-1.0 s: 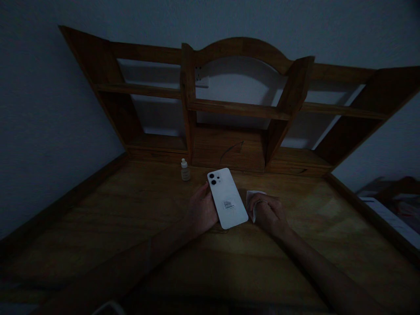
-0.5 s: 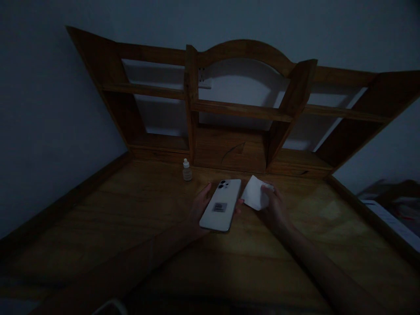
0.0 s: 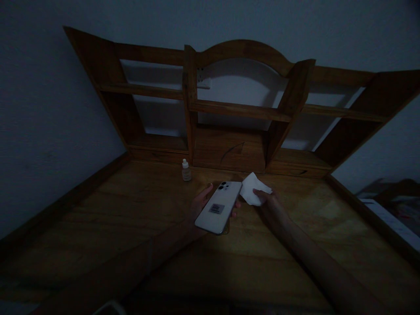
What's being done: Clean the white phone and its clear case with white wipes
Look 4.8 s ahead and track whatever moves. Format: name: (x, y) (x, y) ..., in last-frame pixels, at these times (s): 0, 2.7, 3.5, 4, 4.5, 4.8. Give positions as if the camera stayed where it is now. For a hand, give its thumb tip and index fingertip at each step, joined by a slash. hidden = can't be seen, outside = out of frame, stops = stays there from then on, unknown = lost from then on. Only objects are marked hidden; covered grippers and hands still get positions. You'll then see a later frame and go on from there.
white smartphone: (219, 207) (236, 204) (272, 208) (255, 187) (258, 191) (264, 199)
clear phone case: (222, 223) hidden (217, 209) (223, 197) (231, 208) (230, 208)
white wipe: (254, 189) (178, 203) stops
left hand: (214, 184)/(237, 190) (220, 185)/(242, 190) (213, 192)/(215, 184) (214, 188)/(213, 180) (216, 188)/(218, 184) (215, 187)/(218, 185)
right hand: (254, 190)/(254, 184) (243, 229)/(240, 200) (283, 207)/(280, 204) (263, 191)/(258, 183) (269, 184)/(249, 187) (268, 187)/(253, 191)

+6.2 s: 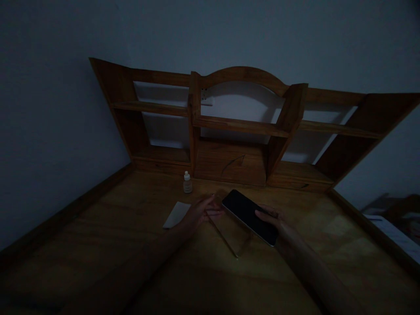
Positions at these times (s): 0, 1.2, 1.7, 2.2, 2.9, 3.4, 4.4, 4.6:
white smartphone: (250, 217) (245, 223) (244, 222) (242, 223) (242, 225) (242, 226) (241, 225) (237, 220)
clear phone case: (231, 225) (230, 221) (229, 219) (232, 220) (241, 226) (241, 227) (241, 225) (237, 221)
left hand: (216, 196)/(216, 203) (213, 194)/(220, 199) (214, 193)/(222, 199) (218, 194)/(225, 201) (229, 212)/(229, 204) (233, 225)/(229, 207) (233, 226)/(227, 205) (230, 218)/(225, 202)
right hand: (255, 212)/(251, 207) (250, 217)/(250, 214) (249, 218)/(249, 213) (248, 218)/(248, 215) (247, 218)/(251, 222) (246, 219)/(249, 222) (261, 207)/(267, 224) (259, 207)/(263, 222)

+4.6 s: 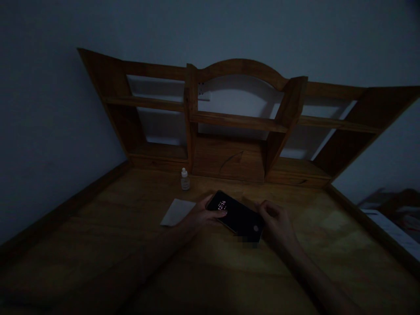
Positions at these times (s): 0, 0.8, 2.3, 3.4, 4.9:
white smartphone: (236, 216) (239, 227) (245, 202) (246, 206) (242, 218)
clear phone case: (236, 217) (239, 228) (245, 203) (246, 207) (242, 219)
left hand: (228, 214)/(223, 198) (229, 204)/(228, 199) (226, 206)/(230, 199) (236, 221)/(238, 208) (239, 243)/(240, 218)
right hand: (257, 203)/(261, 218) (243, 215)/(238, 217) (254, 202)/(252, 195) (257, 203)/(252, 198) (249, 210)/(252, 217)

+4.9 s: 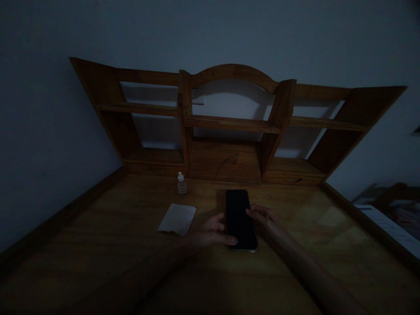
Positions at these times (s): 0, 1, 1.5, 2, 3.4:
white smartphone: (240, 220) (234, 210) (230, 218) (232, 218) (233, 221)
clear phone case: (240, 220) (234, 211) (230, 219) (232, 219) (233, 222)
left hand: (237, 245)/(238, 219) (236, 229)/(233, 213) (231, 215)/(233, 214) (230, 213)/(232, 215) (219, 201)/(233, 212)
right hand: (247, 211)/(250, 218) (243, 222)/(235, 210) (241, 235)/(231, 217) (239, 244)/(233, 211) (242, 214)/(237, 212)

